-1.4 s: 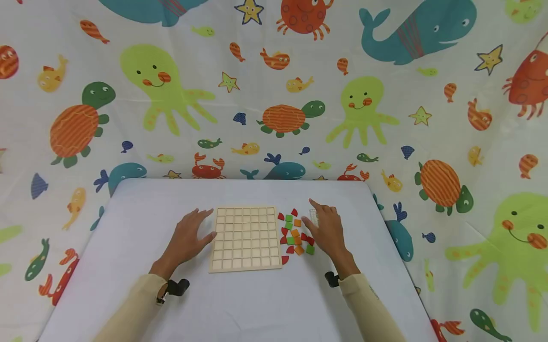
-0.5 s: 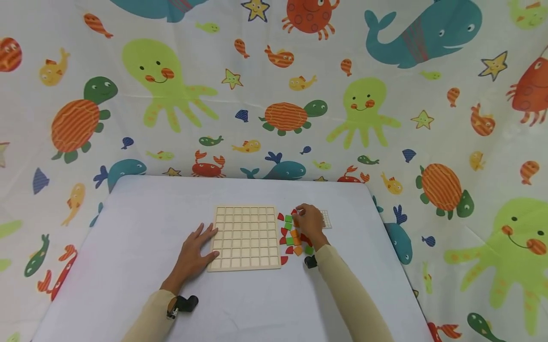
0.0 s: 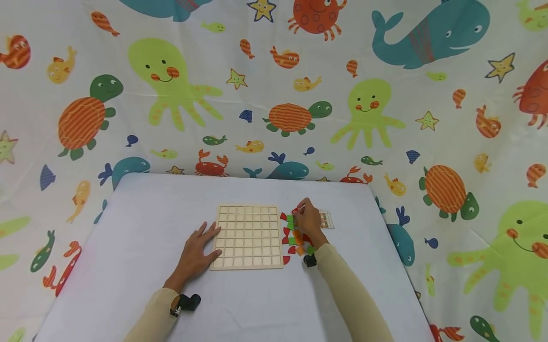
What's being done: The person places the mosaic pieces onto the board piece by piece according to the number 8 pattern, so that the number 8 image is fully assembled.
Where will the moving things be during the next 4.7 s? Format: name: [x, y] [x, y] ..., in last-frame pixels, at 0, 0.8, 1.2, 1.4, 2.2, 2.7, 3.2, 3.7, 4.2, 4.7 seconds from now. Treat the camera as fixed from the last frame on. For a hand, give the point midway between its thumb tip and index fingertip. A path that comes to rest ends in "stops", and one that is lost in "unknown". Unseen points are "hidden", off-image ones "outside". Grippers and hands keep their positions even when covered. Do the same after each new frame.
red quarter-circle tile: [295, 212] [271, 213] [271, 216] [279, 217] [262, 211] [249, 211] [244, 217] stops
right hand: [291, 210] [265, 212] [266, 217] [271, 218] [257, 212] [243, 213] [239, 215] [237, 218] stops

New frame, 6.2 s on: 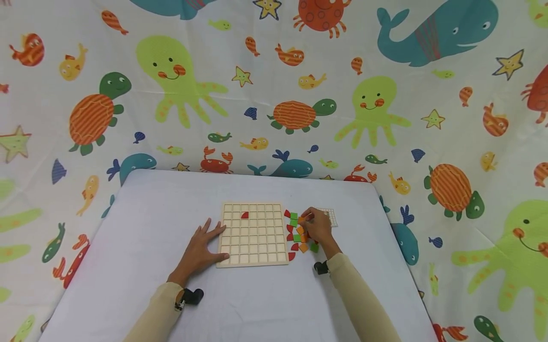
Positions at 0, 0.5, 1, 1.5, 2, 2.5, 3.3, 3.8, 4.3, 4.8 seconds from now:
orange square tile: [301, 220] [280, 211] [256, 214] stops
red quarter-circle tile: [287, 214] [287, 214] [287, 214] [287, 214] [287, 214] [287, 213] [273, 212] [260, 214] stops
right hand: [297, 219] [275, 211] [250, 213] [248, 215] [268, 212] [282, 214] [269, 212] [256, 214] [260, 215] [284, 216]

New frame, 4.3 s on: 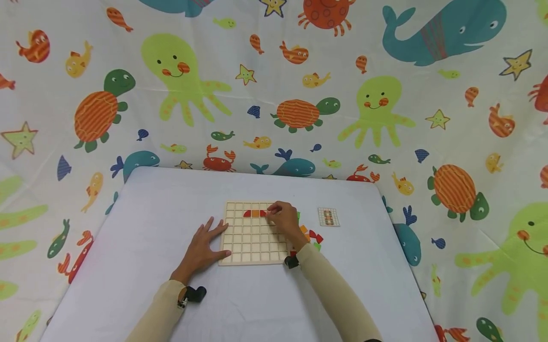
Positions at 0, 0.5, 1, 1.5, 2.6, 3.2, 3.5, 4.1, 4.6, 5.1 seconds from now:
green square tile: [296, 222] [296, 222] [295, 221] [293, 223] [283, 216] [251, 221] stops
right hand: [262, 213] [286, 215] [290, 221] [289, 223] [280, 216] [247, 220] [244, 220] [260, 214] [288, 213] [290, 214]

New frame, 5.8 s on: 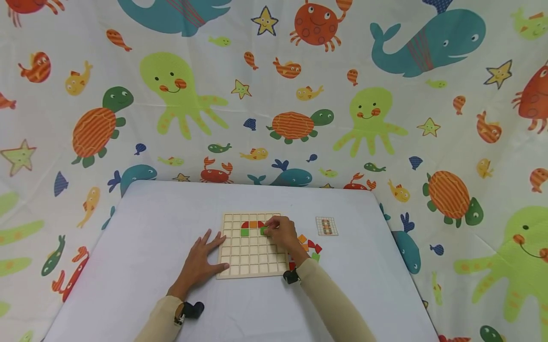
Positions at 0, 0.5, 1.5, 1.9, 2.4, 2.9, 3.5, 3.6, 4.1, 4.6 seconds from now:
red quarter-circle tile: [289, 241] [289, 241] [289, 241] [291, 238] [268, 236] [247, 239] stops
right hand: [259, 229] [257, 231] [283, 239] [285, 239] [263, 236] [242, 239] [242, 238] [245, 237] [285, 234] [296, 238]

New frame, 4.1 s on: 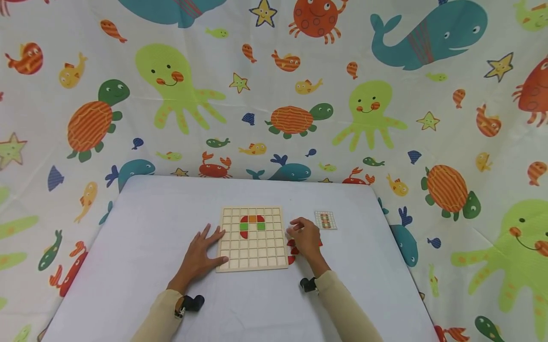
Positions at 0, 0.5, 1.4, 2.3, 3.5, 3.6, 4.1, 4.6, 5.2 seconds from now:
orange square tile: [301, 232] [300, 232] [254, 233] stops
red quarter-circle tile: [290, 243] [290, 243] [290, 243] hidden [270, 227] [266, 226] [262, 234] stops
right hand: [284, 228] [295, 232] [248, 233] [280, 239] [266, 227] [262, 228] [256, 232] [256, 234] [282, 230]

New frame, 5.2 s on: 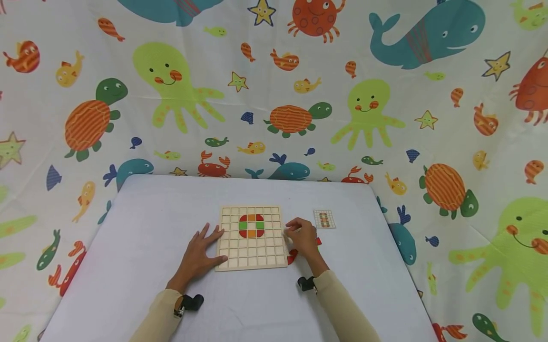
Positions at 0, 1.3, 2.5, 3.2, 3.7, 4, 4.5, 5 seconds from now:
red quarter-circle tile: hidden [275, 230] [245, 234] [245, 235] [242, 242] stops
right hand: [281, 229] [267, 230] [239, 236] [239, 235] [239, 240] [237, 241] [238, 243] [253, 240]

